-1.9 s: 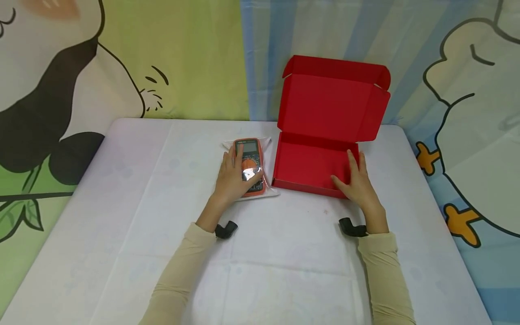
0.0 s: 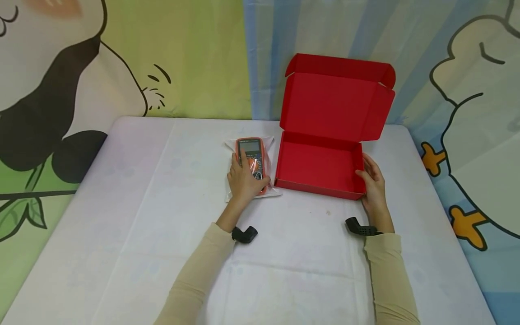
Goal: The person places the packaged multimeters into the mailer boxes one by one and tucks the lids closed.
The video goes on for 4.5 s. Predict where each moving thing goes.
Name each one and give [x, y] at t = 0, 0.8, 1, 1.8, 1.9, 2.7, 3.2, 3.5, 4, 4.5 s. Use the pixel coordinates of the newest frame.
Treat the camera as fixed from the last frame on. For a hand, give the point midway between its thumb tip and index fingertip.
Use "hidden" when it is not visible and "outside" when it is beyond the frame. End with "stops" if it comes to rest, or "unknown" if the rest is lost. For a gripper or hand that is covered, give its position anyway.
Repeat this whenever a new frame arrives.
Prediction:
orange multimeter in clear plastic bag: [252, 166] [252, 166] [252, 166] [250, 164] [250, 164] [243, 160] [245, 159] [249, 162] [259, 166] [263, 166]
left hand: [253, 162] [250, 162] [251, 161] [249, 159] [248, 158] [241, 154] [242, 153] [247, 156] [257, 160] [262, 160]

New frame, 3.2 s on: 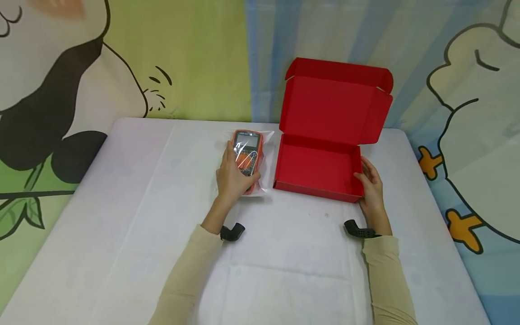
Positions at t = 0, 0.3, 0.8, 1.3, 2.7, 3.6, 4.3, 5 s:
orange multimeter in clear plastic bag: [245, 161] [248, 164] [258, 168] [262, 168] [272, 166] [278, 167] [293, 171] [298, 170]
left hand: [242, 155] [246, 158] [257, 162] [261, 162] [277, 158] [285, 159] [300, 167] [307, 165]

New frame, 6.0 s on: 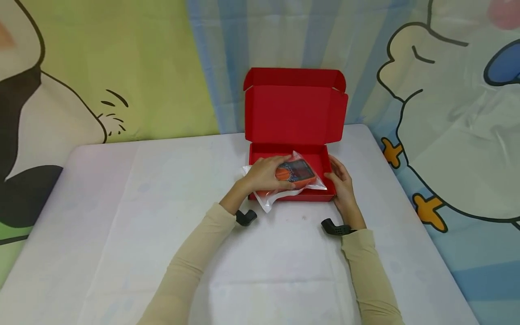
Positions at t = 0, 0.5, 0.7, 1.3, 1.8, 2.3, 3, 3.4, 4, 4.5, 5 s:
left hand: [291, 171] [294, 170] [294, 170] [295, 169] [296, 169] [295, 168] [293, 169] [293, 170] [293, 158] [283, 149] [255, 122]
right hand: [326, 164] [326, 163] [326, 163] [326, 164] [326, 164] [326, 163] [326, 164] [326, 163] [327, 163] [330, 158] [343, 129]

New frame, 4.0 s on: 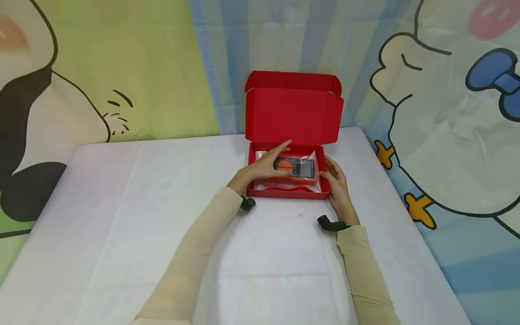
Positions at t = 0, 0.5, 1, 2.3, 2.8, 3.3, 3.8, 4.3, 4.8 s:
red cardboard mailer box: [290, 145] [290, 145] [290, 145] [290, 146] [290, 147] [290, 149] [291, 150] [291, 155] [290, 158]
left hand: [290, 157] [281, 148] [254, 123] [254, 125] [255, 130] [252, 135] [251, 139] [246, 143] [245, 144]
right hand: [323, 163] [326, 159] [338, 131] [325, 131] [328, 133] [332, 134] [332, 141] [332, 148] [336, 146]

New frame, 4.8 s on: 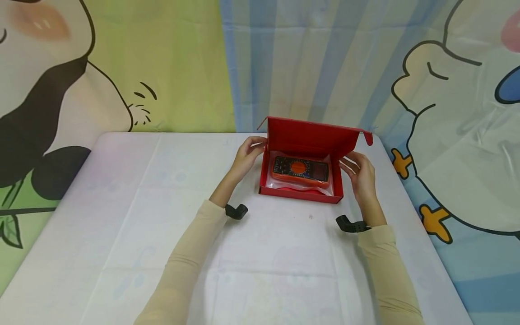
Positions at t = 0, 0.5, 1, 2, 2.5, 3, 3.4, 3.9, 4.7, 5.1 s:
red cardboard mailer box: [305, 160] [305, 162] [304, 164] [303, 168] [303, 169] [303, 170] [302, 170] [301, 172] stops
left hand: [261, 143] [254, 134] [258, 136] [263, 146] [263, 156] [261, 168] [261, 178] [259, 185] [258, 189] [258, 192]
right hand: [352, 151] [360, 149] [361, 149] [359, 157] [357, 164] [354, 172] [351, 179] [348, 186] [342, 193] [339, 196]

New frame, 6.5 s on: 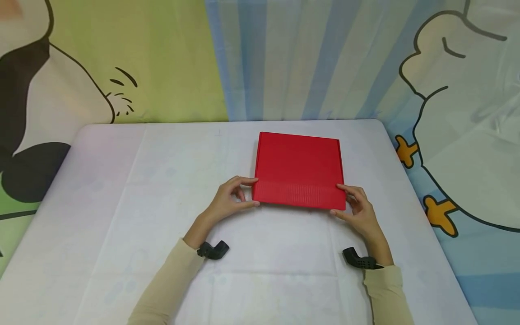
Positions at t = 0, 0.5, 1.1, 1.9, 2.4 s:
left hand: [254, 193] [254, 192] [252, 190] [258, 184] [259, 184]

